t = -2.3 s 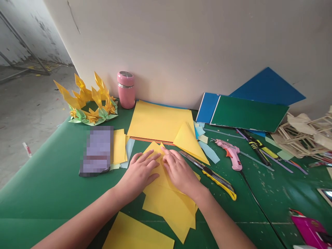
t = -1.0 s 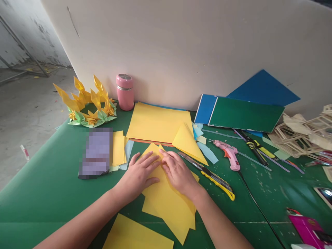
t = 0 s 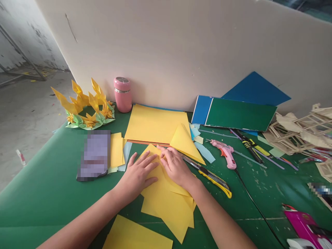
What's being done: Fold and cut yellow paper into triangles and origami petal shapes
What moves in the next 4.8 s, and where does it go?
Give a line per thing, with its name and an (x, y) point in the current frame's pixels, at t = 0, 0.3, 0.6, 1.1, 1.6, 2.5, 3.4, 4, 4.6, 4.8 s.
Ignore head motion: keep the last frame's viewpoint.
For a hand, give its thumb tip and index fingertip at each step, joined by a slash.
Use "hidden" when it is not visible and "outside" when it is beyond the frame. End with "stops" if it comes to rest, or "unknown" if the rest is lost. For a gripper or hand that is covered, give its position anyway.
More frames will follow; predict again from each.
folded yellow paper sheet: (163, 186) (163, 186) (163, 186) (163, 186) (163, 186) (164, 186) (160, 192) stops
left hand: (155, 176)/(159, 166) (155, 176)/(159, 166) (155, 176)/(159, 166) (155, 176)/(158, 167) (154, 177)/(158, 166) (154, 176)/(158, 166) (151, 167)/(152, 169) (152, 164)/(146, 161) (153, 164)/(148, 165) (153, 165)/(156, 166)
right hand: (162, 158)/(156, 156) (163, 157)/(156, 152) (163, 156)/(159, 153) (162, 153)/(156, 150) (163, 153)/(155, 146) (159, 151)/(160, 150) (155, 154)/(157, 157) (156, 153)/(159, 156) stops

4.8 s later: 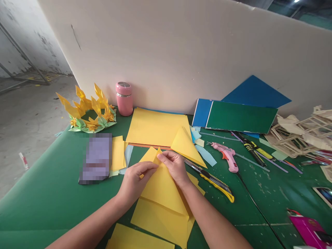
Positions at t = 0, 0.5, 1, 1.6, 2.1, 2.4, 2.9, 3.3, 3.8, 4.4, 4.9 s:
folded yellow paper sheet: (162, 196) (165, 197) (166, 198) (164, 198) (163, 195) (165, 189) (160, 188) (162, 183) (162, 181) (165, 167) (157, 185)
left hand: (154, 168)/(157, 169) (156, 170)/(163, 171) (156, 171)/(164, 169) (155, 171)/(163, 169) (152, 168)/(161, 164) (150, 164)/(157, 156) (149, 162)/(150, 146) (151, 162)/(150, 146) (143, 153)/(137, 139) (145, 156)/(137, 142) (153, 164)/(152, 155)
right hand: (157, 154)/(159, 158) (158, 149)/(155, 152) (163, 145)/(159, 151) (156, 153)/(155, 155) (161, 148)/(158, 146) (158, 157)/(158, 161) (161, 163)/(164, 169) (168, 168)/(172, 173) (182, 171)/(187, 177) (181, 181)/(177, 173) (173, 198)/(161, 202)

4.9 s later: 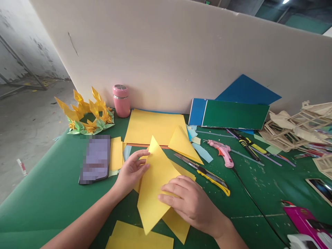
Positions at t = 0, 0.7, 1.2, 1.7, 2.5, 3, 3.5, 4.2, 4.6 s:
folded yellow paper sheet: (156, 183) (154, 181) (154, 174) (156, 168) (157, 169) stops
left hand: (151, 163)/(150, 155) (150, 167)/(156, 164) (145, 167)/(154, 171) (142, 158)/(149, 163) (149, 170)/(153, 172) (145, 167)/(154, 171) (150, 176)/(157, 168) (146, 169)/(154, 167) (149, 169)/(155, 168)
right hand: (171, 194)/(159, 199) (172, 191)/(167, 195) (170, 179)/(168, 184) (168, 166)/(173, 173) (169, 166)/(172, 170) (169, 164)/(169, 169) (169, 165)/(170, 169) (168, 164)/(171, 169) (168, 162)/(171, 168)

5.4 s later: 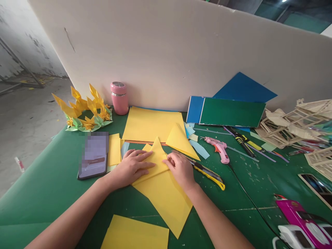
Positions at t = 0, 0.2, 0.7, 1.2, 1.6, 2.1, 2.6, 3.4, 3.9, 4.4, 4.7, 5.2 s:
left hand: (147, 168)/(155, 166) (148, 170)/(155, 166) (147, 168)/(153, 165) (148, 166)/(155, 158) (148, 168)/(154, 159) (149, 168)/(153, 164) stops
right hand: (164, 157)/(168, 163) (163, 157)/(167, 162) (162, 174)/(156, 171) (162, 177)/(157, 172) (152, 179)/(152, 163) (149, 158)/(149, 145) (156, 160)/(151, 159) (158, 186)/(150, 171) (157, 187)/(150, 171) (156, 188)/(149, 171) (156, 189)/(149, 174) (148, 195)/(142, 178)

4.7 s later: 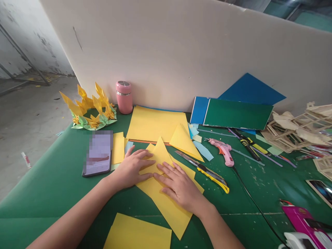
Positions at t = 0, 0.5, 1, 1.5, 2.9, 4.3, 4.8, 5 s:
folded yellow paper sheet: (158, 159) (159, 159) (159, 160) (160, 160) (162, 161) (162, 163) (161, 145) (161, 146)
left hand: (151, 172)/(156, 165) (146, 163)/(155, 164) (145, 163)/(156, 163) (146, 163)/(156, 163) (156, 174)/(158, 158) (155, 170)/(159, 166) (153, 169)/(159, 167) unknown
right hand: (159, 188)/(152, 173) (151, 195)/(145, 177) unknown

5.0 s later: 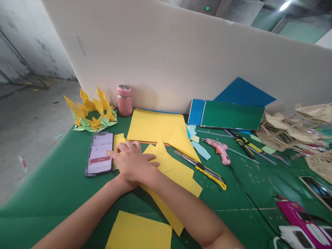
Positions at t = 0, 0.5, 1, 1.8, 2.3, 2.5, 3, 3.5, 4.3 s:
folded yellow paper sheet: (160, 147) (159, 150) (161, 162) stops
yellow and black utility knife: (205, 171) (205, 171) (205, 171) (205, 171) (202, 167) (202, 168) (189, 166) (190, 166) (192, 167)
right hand: (121, 161)/(107, 157) (155, 167)/(147, 164) (170, 180)/(162, 173) (182, 174)/(174, 171) (198, 165)/(196, 161) (200, 167)/(195, 161) (191, 167)/(181, 162) (187, 167)/(174, 165) (188, 167)/(176, 166)

